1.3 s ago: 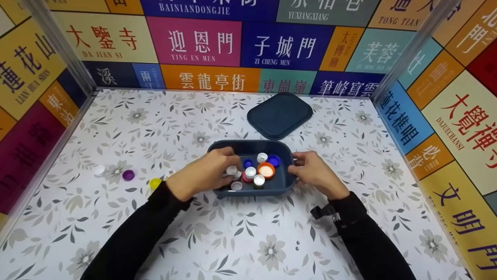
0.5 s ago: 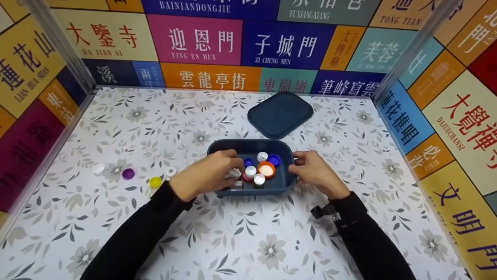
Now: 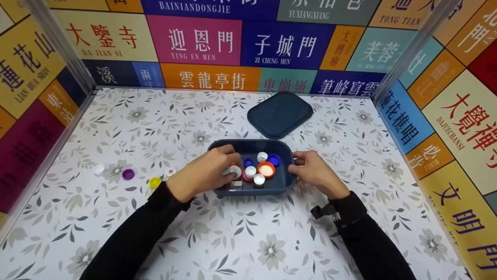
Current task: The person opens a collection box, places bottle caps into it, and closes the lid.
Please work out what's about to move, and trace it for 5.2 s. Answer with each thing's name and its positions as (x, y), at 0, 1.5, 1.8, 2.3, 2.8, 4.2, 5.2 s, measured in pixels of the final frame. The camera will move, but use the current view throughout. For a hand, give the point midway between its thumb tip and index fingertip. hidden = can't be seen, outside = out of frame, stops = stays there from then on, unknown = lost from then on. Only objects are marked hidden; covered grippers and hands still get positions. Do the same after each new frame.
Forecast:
purple bottle cap: (128, 174) hidden hidden (132, 168) (134, 166) (199, 155) (239, 172)
left hand: (244, 168) (153, 161) (144, 166) (141, 168) (143, 166) (208, 153) (247, 171)

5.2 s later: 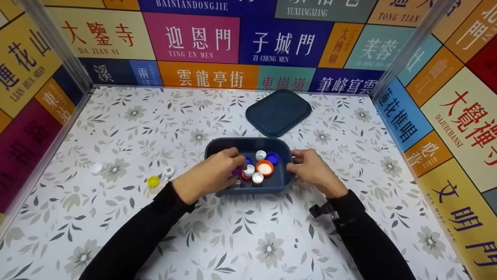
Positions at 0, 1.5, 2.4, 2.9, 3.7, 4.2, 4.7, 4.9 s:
purple bottle cap: (238, 170) (248, 185) stops
white bottle cap: (169, 170) hidden hidden (171, 170) (172, 168) (178, 160) (192, 153) (207, 153)
left hand: (245, 169) (216, 141) (187, 166) (184, 168) (182, 168) (188, 159) (201, 150) (215, 152)

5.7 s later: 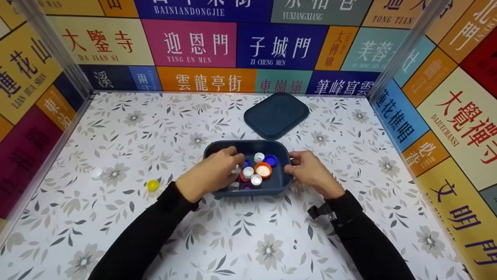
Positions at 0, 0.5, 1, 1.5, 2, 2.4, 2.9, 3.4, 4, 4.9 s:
yellow bottle cap: (153, 185) (153, 185) (153, 185) (153, 185) (153, 185) (153, 185) (153, 185) (153, 185) (157, 177) (169, 164)
left hand: (244, 167) (246, 170) (245, 169) (239, 165) (226, 156) (202, 148) (183, 166) (172, 177) (166, 179) (180, 161)

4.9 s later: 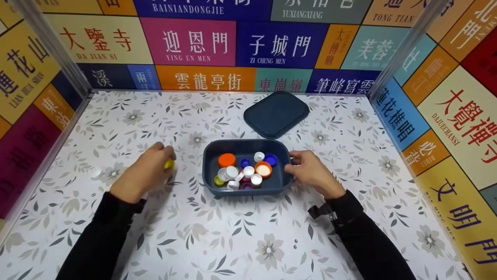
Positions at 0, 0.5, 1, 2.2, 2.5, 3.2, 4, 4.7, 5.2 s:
yellow bottle cap: (169, 164) (207, 156) hidden (243, 165) stops
left hand: (180, 161) (214, 152) (244, 158) (248, 160) (245, 159) (211, 142) (133, 151) (108, 165) (105, 168)

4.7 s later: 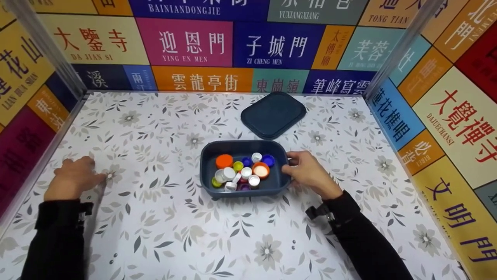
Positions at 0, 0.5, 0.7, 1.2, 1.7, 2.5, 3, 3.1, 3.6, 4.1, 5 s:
white bottle cap: hidden (95, 171) (96, 171) (100, 164) (128, 153) (199, 151) (217, 156) (220, 157) (240, 164) (232, 162) (232, 162)
left hand: (104, 167) (101, 170) (102, 170) (106, 163) (137, 149) (207, 147) (239, 159) (241, 162) (246, 162) (237, 157) (211, 152)

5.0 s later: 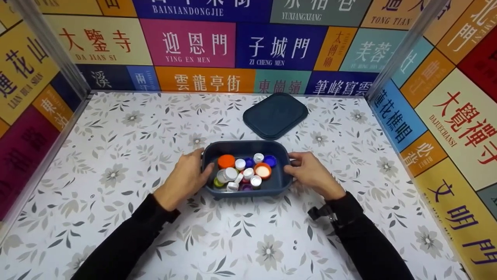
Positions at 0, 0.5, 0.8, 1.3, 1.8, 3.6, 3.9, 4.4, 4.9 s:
dark blue plastic box: (247, 169) (247, 169) (247, 168) (248, 167) (243, 164) (234, 160) (250, 161) stops
right hand: (286, 159) (287, 157) (287, 157) (288, 156) (285, 153) (281, 147) (290, 149) stops

